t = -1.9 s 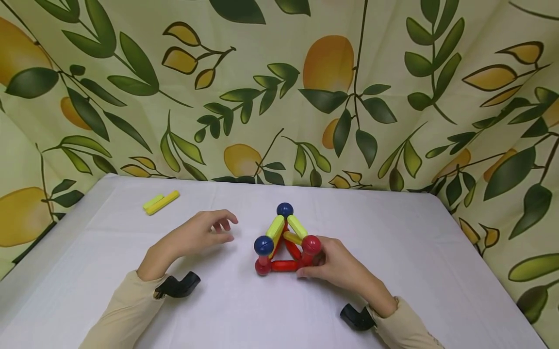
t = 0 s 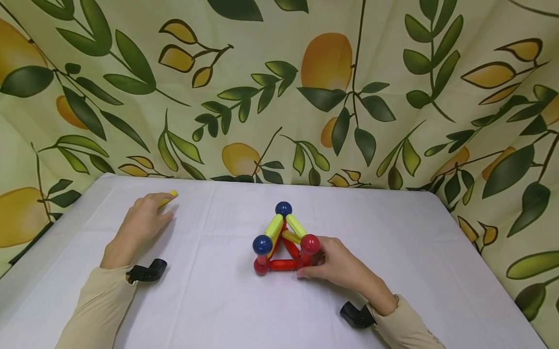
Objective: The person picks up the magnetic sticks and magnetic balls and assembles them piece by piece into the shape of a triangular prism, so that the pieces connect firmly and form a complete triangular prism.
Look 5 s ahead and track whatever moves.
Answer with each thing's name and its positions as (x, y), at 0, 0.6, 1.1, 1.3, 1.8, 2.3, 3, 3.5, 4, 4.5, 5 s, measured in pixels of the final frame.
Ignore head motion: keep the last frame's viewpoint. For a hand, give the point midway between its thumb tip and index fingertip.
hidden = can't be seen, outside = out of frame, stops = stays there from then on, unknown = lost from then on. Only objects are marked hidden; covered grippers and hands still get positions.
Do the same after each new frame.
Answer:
long yellow magnetic stick: (166, 200) (166, 199) (174, 214) (180, 217) (196, 213) (208, 215) (231, 221) (247, 216) (264, 233) (275, 253) (281, 257)
left hand: (173, 206) (168, 207) (175, 215) (181, 220) (198, 217) (213, 214) (235, 218) (247, 215) (264, 233) (275, 255) (281, 261)

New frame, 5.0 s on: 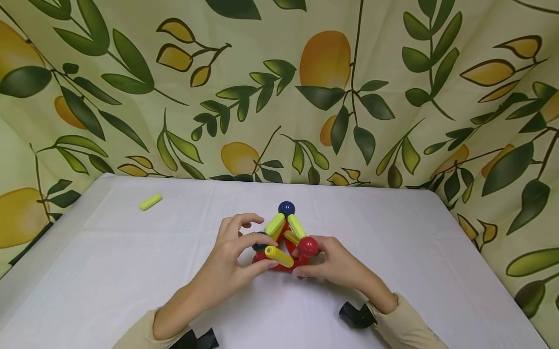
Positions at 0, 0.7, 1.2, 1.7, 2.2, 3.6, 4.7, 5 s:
left hand: (280, 260) (282, 257) (276, 250) (270, 250) (269, 250) (225, 218) (155, 205) (152, 212)

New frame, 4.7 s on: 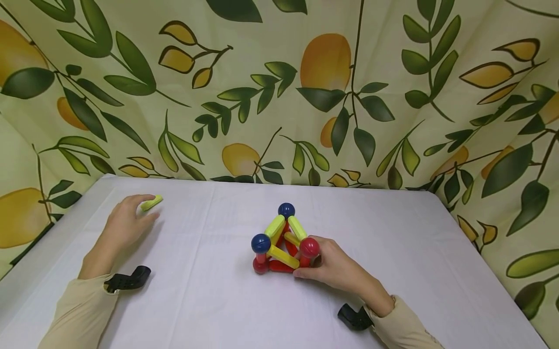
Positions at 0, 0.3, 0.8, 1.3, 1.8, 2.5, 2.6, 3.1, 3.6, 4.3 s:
short lime-green magnetic stick: (152, 203) (154, 203) (158, 207) (167, 214) (172, 220) (193, 216) (196, 214) (216, 216) (239, 225) (266, 230)
left hand: (156, 206) (153, 212) (155, 213) (163, 223) (173, 223) (194, 218) (196, 218) (218, 220) (241, 229) (269, 234)

